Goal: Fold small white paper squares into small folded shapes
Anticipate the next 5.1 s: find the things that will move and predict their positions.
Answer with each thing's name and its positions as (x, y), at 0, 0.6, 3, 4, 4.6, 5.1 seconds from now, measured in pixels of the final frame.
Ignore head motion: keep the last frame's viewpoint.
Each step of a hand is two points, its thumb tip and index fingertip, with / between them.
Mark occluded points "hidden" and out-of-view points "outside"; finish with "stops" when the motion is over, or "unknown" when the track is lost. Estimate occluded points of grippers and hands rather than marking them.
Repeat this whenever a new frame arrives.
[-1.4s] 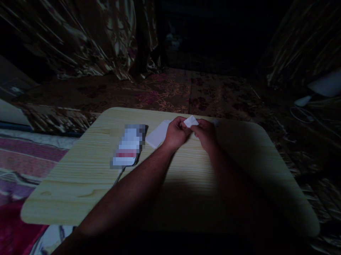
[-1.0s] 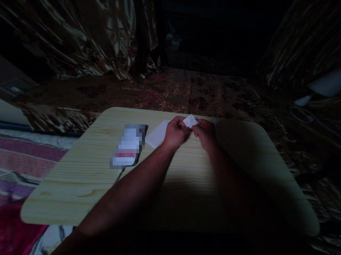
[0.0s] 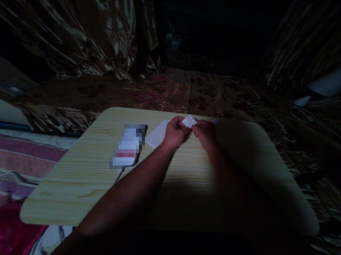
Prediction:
small folded white paper: (189, 121) (189, 120) (187, 123) (187, 127) (187, 131) (188, 133)
left hand: (193, 129)/(188, 124) (191, 128)/(186, 122) (190, 123)/(186, 124) (190, 124)/(186, 124) (189, 127)/(187, 124) (190, 128)/(188, 126)
right hand: (193, 127)/(195, 131) (192, 127)/(193, 130) (190, 125)/(192, 127) (189, 128)/(189, 125) (192, 129)/(190, 125) (191, 130)/(191, 128)

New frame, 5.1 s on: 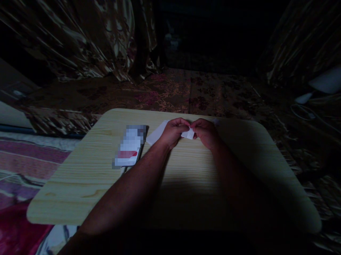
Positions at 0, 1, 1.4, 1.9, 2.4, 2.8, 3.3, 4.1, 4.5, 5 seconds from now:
small folded white paper: (189, 133) (190, 133) (190, 134) (190, 135) (191, 137) (192, 136) (192, 136) (191, 135) (189, 131) (189, 125)
left hand: (191, 128)/(189, 126) (191, 131)/(189, 125) (191, 132)/(190, 125) (191, 133)/(190, 124) (193, 134)/(193, 122) (193, 134)/(193, 122) (194, 134)/(192, 122) (195, 132)/(192, 121) (192, 129)/(187, 119) (194, 130)/(190, 126)

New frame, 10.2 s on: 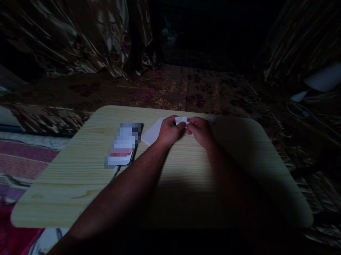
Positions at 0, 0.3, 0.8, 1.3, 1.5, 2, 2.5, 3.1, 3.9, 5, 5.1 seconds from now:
right hand: (187, 126)/(188, 126) (187, 126)/(188, 126) (188, 123)/(188, 123) (189, 122)/(193, 119) (188, 122)/(189, 119) (187, 122)/(189, 120) (188, 122)/(188, 122) (186, 124)/(186, 124) stops

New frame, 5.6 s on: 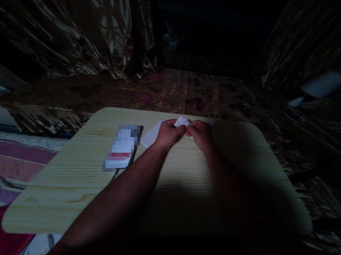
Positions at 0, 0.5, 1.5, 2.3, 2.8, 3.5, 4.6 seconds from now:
left hand: (187, 128)/(184, 129) (187, 128)/(185, 129) (187, 127)/(184, 129) (188, 126)/(184, 128) (187, 126)/(184, 128) (188, 127)/(184, 128) (183, 122)/(181, 125)

